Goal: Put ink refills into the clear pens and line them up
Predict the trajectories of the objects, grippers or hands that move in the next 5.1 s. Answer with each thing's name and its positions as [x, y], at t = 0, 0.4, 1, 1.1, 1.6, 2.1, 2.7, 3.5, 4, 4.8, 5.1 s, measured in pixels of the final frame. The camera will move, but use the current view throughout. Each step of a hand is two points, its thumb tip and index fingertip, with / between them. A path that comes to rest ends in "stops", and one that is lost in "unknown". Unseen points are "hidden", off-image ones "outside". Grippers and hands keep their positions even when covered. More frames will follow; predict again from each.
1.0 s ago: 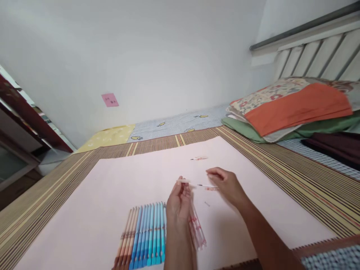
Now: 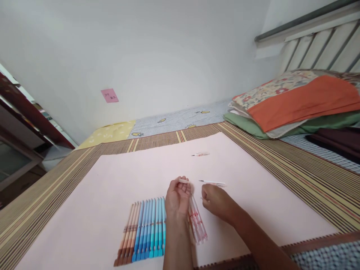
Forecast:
white ink refill: [211, 182] [211, 182] [211, 182] [211, 182] [211, 177] [199, 177] [197, 177] [212, 162] [196, 180] stops
translucent pen grip section: [183, 181] [192, 181] hidden hidden hidden [176, 180] [176, 179] [178, 184] [175, 178] stops
small pen spring: [201, 198] [200, 182] hidden hidden hidden hidden hidden hidden hidden hidden hidden
left hand: [179, 179]/[179, 178] [200, 177]/[196, 180] [184, 176]/[184, 177] [183, 176]/[184, 177] [184, 175]/[183, 178] [179, 176]/[179, 177] [180, 174]/[180, 176] [174, 174]/[177, 172] [169, 177]/[170, 171] stops
right hand: [209, 198]/[207, 199] [202, 183]/[203, 185] [224, 179]/[223, 183] [223, 181]/[221, 185] [220, 180]/[219, 182] [209, 179]/[210, 181] [209, 179]/[209, 182] [212, 169]/[210, 171] [205, 182]/[206, 185] stops

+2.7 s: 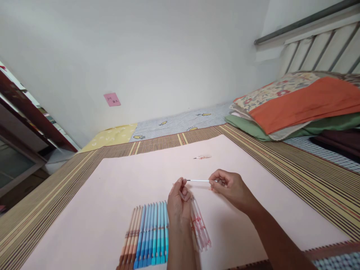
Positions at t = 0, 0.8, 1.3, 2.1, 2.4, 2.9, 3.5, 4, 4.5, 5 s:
clear pen barrel with pink print: [219, 189] [219, 189] [219, 189] [219, 189] [219, 189] [219, 189] [219, 189] [219, 189] [214, 178] [214, 180]
white ink refill: [200, 181] [214, 165] [199, 184] [197, 183] [197, 183] [198, 183] [199, 182] [187, 177] [192, 179] [193, 179]
translucent pen grip section: [178, 183] [180, 188] [177, 182] [178, 181] [177, 181] [179, 180] [187, 179] [182, 180] stops
left hand: [182, 178]/[182, 180] [176, 177]/[179, 176] [171, 180]/[172, 175] [173, 179]/[173, 174] [172, 180]/[171, 176] [178, 175]/[176, 174] [190, 177]/[188, 176] [181, 180]/[182, 178] [180, 180]/[180, 181] [178, 179]/[180, 182]
right hand: [212, 183]/[211, 185] [214, 172]/[212, 174] [208, 186]/[208, 189] [209, 185]/[208, 189] [209, 185]/[209, 190] [210, 184]/[208, 188] [207, 181]/[210, 185] [220, 183]/[219, 184] [211, 179]/[213, 181] [210, 180]/[211, 180]

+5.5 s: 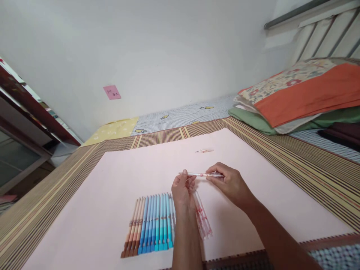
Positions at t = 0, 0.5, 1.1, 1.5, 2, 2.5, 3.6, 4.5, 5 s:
clear pen barrel with pink print: [211, 175] [206, 175] [211, 175] [209, 173] [208, 175] [208, 176] [203, 176] [198, 181] [202, 185]
left hand: [186, 168]/[185, 175] [186, 168]/[186, 176] [186, 168]/[187, 167] [190, 173]/[187, 164] [190, 171]/[187, 162] [188, 168]/[187, 162] [190, 168]/[190, 169] [183, 169]/[184, 170] [186, 170]/[186, 170]
right hand: [208, 176]/[208, 176] [207, 175]/[204, 177] [209, 174]/[207, 177] [210, 171]/[213, 181] [209, 173]/[211, 184] [207, 173]/[209, 183] [205, 174]/[207, 185] [206, 188]/[199, 180] [207, 184]/[200, 180]

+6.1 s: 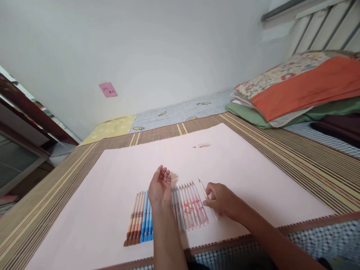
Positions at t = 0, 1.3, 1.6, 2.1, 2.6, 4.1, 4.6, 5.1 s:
left hand: [161, 169]/[161, 167] [168, 168]/[169, 166] [168, 168]/[170, 165] [169, 168]/[170, 166] [170, 168]/[170, 165] [173, 168]/[174, 166] unknown
right hand: [206, 203]/[209, 198] [205, 198]/[206, 198] [205, 196]/[206, 197] [207, 195]/[207, 198] [207, 194]/[208, 197] [204, 194]/[205, 197] [213, 159]/[211, 160] [204, 149]/[201, 149]

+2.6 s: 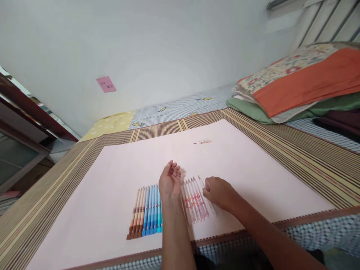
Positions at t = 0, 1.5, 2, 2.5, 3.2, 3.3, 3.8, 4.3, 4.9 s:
clear pen barrel with orange-pink print: [205, 142] [205, 142] [205, 142] [202, 144] [207, 152] [209, 157] [218, 166] stops
white ink refill: [200, 143] [200, 143] [200, 143] [199, 145] [205, 153] [207, 157] [213, 160] stops
translucent pen grip section: hidden hidden hidden hidden hidden hidden [215, 158] [215, 155] [189, 160]
right hand: [208, 189]/[209, 192] [205, 189]/[206, 192] [214, 154]/[212, 156] [205, 145]/[201, 145] [211, 152]/[208, 152] [213, 155]/[212, 155] [223, 156]/[218, 156] [221, 155]/[217, 156] [213, 153]/[209, 149]

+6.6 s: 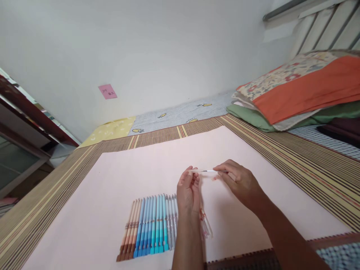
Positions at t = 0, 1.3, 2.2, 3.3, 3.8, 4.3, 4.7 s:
clear pen barrel with orange-pink print: [217, 178] [218, 177] [225, 168] [218, 174] [215, 174] stops
white ink refill: [213, 171] [197, 165] [202, 168] [203, 173] hidden hidden hidden
right hand: [221, 171]/[214, 172] [224, 174]/[218, 172] [222, 169]/[221, 167] [215, 174]/[212, 174] [214, 175]/[211, 174] [213, 175]/[212, 179] [212, 176]/[211, 180]

